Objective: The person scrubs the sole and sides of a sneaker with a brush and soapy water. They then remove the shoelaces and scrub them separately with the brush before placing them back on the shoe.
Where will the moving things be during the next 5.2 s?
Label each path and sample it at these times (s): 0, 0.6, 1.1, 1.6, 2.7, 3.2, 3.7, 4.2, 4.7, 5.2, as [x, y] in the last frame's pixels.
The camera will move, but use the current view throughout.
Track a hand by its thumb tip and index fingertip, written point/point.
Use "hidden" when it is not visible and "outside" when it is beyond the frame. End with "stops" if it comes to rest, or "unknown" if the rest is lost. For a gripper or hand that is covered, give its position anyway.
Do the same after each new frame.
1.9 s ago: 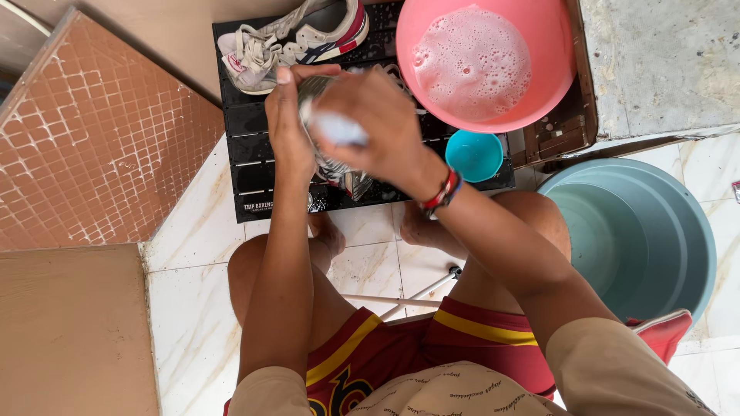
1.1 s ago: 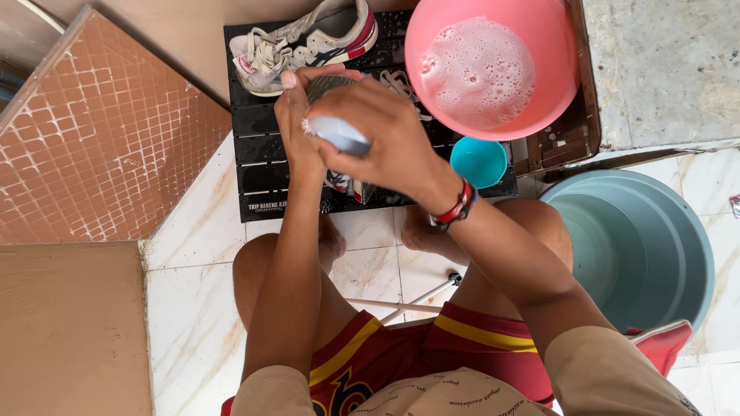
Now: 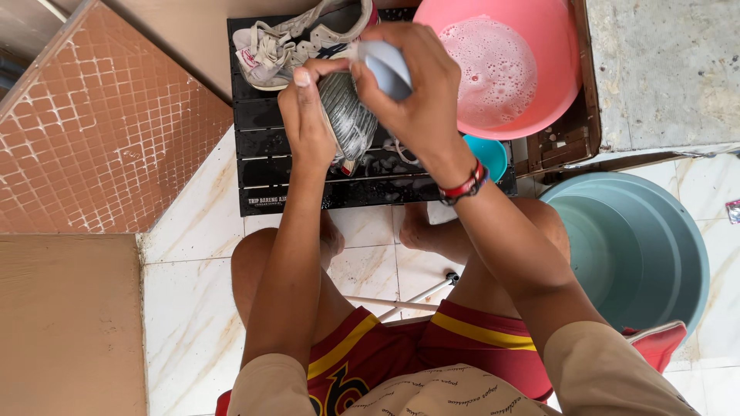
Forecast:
white sneaker with dark green sole: [347, 118] [349, 155] [360, 125] [358, 132] [360, 132] [359, 148] [330, 121] [333, 113] [336, 110] [333, 98]
pale blue scrub brush: [384, 69] [350, 112] [380, 66] [375, 89] [377, 78] [364, 107] [352, 85] [368, 78] [378, 88] [341, 159]
left hand: [298, 77]/[348, 67] [300, 83]/[323, 85] [303, 100]/[366, 88] [306, 99]/[365, 97] [303, 97]/[363, 94] [301, 96]/[359, 97] [263, 81]/[330, 64] [288, 62]/[327, 59] [295, 59]/[336, 62] [291, 61]/[335, 63]
right hand: [360, 61]/[366, 40] [321, 114]/[313, 85] [363, 72]/[357, 40] [356, 92]/[352, 68] [354, 81]/[355, 55] [342, 112]/[333, 85] [323, 87]/[329, 64] [344, 78]/[356, 55] [355, 88]/[368, 66] [314, 164]/[323, 145]

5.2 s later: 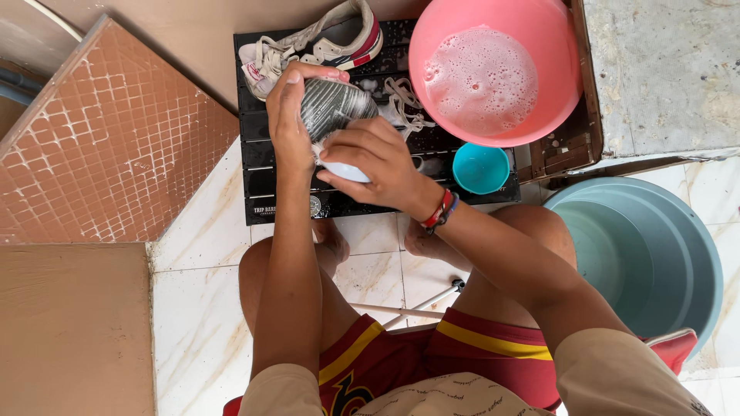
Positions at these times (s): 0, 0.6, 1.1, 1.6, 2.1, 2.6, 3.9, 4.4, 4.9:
white sneaker with dark green sole: [335, 110] [337, 123] [320, 115] [323, 107] [332, 104] [327, 120] [332, 118] [326, 113] [329, 100]
pale blue scrub brush: [343, 169] [373, 97] [360, 116] [340, 163] [339, 168] [362, 101] [368, 106] [366, 113] [345, 155]
left hand: [294, 75]/[336, 77] [300, 77]/[337, 77] [284, 77]/[316, 73] [279, 80]/[313, 70] [291, 76]/[326, 74] [301, 73]/[329, 72] [309, 70]/[341, 74] [300, 70]/[335, 70] [288, 70]/[319, 63]
right hand: [317, 174]/[325, 156] [347, 99]/[363, 77] [337, 117]/[346, 98] [316, 171]/[324, 154] [313, 173]/[323, 154] [338, 101]/[349, 77] [343, 104]/[354, 82] [336, 116]/[343, 103] [319, 172]/[331, 141]

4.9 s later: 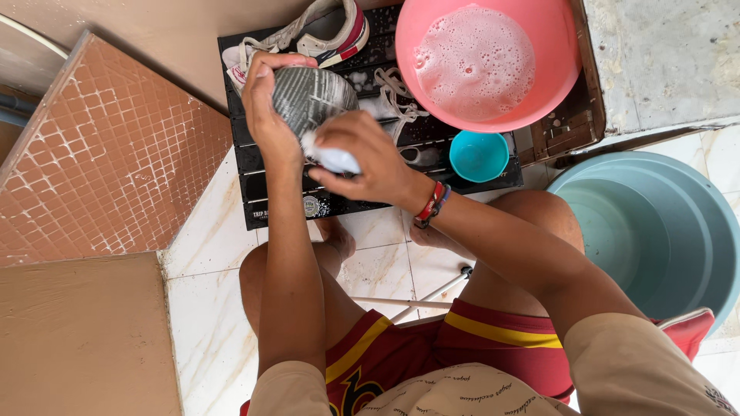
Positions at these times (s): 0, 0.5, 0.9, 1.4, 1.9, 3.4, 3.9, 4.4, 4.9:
white sneaker with dark green sole: [312, 102] [296, 101] [302, 103] [323, 112] [314, 119] [299, 113] [294, 104] [293, 99] [303, 115]
pale blue scrub brush: [333, 157] [331, 143] [326, 155] [463, 30] [457, 80] [347, 99] [327, 152] [323, 140] [341, 84]
left hand: [267, 75]/[298, 64] [248, 79]/[281, 66] [260, 79]/[292, 68] [271, 68]/[307, 62] [258, 68]/[297, 61] [216, 74]/[279, 65] [213, 79]/[275, 65] [214, 78]/[284, 68] [216, 76]/[284, 64]
right hand: [308, 176]/[318, 144] [315, 156]/[323, 129] [316, 166]/[313, 145] [443, 54]/[464, 14] [441, 93]/[461, 59] [330, 106]/[345, 74] [312, 164]/[315, 137] [308, 152]/[308, 124] [322, 92]/[333, 54]

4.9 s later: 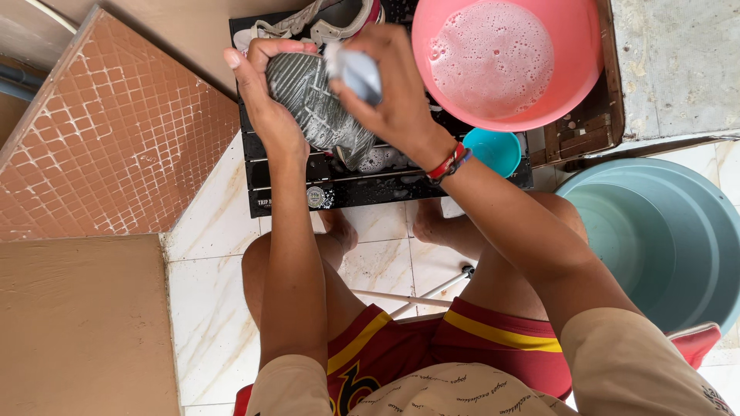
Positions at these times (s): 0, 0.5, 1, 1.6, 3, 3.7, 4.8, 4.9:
white sneaker with dark green sole: [314, 104] [310, 99] [309, 88] [319, 102] [318, 76] [322, 78] [331, 103] [313, 87]
pale blue scrub brush: [355, 74] [359, 91] [338, 144] [362, 69] [341, 116] [341, 135] [369, 71] [352, 102]
left hand: [228, 59]/[297, 50] [224, 54]/[300, 49] [218, 57]/[292, 49] [220, 67]/[305, 48] [229, 78]/[318, 46] [234, 74]/[311, 41] [247, 64]/[320, 51] [245, 63]/[318, 48]
right hand: [334, 81]/[348, 42] [337, 100]/[348, 73] [322, 153]/[324, 130] [344, 73]/[355, 39] [321, 128]/[324, 94] [321, 147]/[324, 120] [348, 68]/[359, 39] [328, 105]/[331, 79]

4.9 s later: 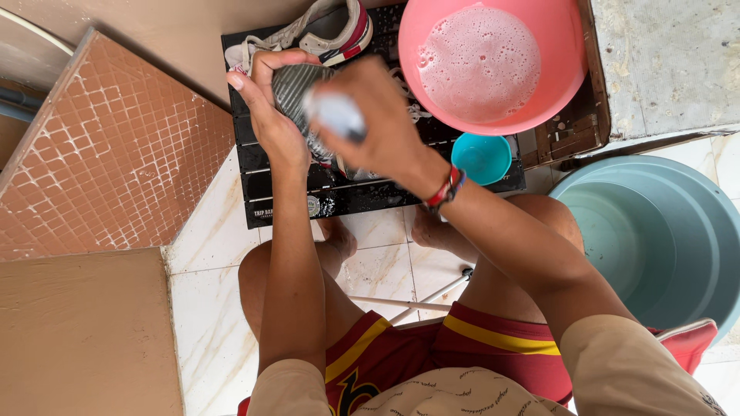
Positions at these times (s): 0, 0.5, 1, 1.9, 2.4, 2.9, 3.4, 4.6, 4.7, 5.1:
white sneaker with dark green sole: [298, 102] [314, 92] [350, 125] [367, 143] [356, 159] [311, 126] [299, 116] [287, 114] [290, 100] [291, 104]
pale blue scrub brush: [336, 114] [334, 118] [370, 59] [371, 95] [349, 115] [338, 103] [344, 96] [322, 106] [311, 146] [324, 143]
left hand: [230, 81]/[303, 63] [251, 99]/[290, 35] [296, 133]/[300, 49] [316, 142]/[324, 54] [301, 146]/[305, 44] [225, 118]/[293, 53] [208, 76]/[284, 68] [207, 86]/[286, 70] stops
right hand: [314, 119]/[316, 93] [308, 128]/[313, 97] [350, 72]/[358, 54] [333, 105]/[350, 93] [304, 138]/[328, 122] [308, 118]/[319, 85] [324, 98]/[338, 70] [305, 118]/[315, 89] [294, 159]/[292, 130] [303, 155]/[311, 150]

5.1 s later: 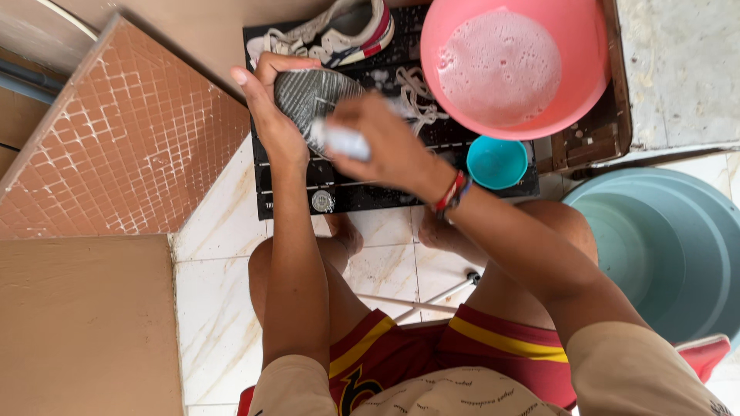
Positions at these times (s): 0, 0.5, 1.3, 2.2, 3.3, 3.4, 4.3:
white sneaker with dark green sole: [314, 99] [320, 113] [341, 107] [336, 111] [329, 111] stops
pale blue scrub brush: [342, 140] [363, 102] [490, 64] [377, 89] [359, 90] [363, 95] [350, 107]
left hand: [235, 76]/[312, 70] [229, 62]/[285, 64] [265, 75]/[262, 75] [309, 75]/[292, 71] [311, 78]/[297, 72] [310, 78]/[296, 72] [314, 83]/[300, 76]
right hand: [322, 150]/[329, 146] [344, 113]/[356, 78] [475, 70]/[498, 54] [365, 97]/[366, 70] [348, 97]/[349, 72] [353, 100]/[354, 77] [339, 112]/[338, 93]

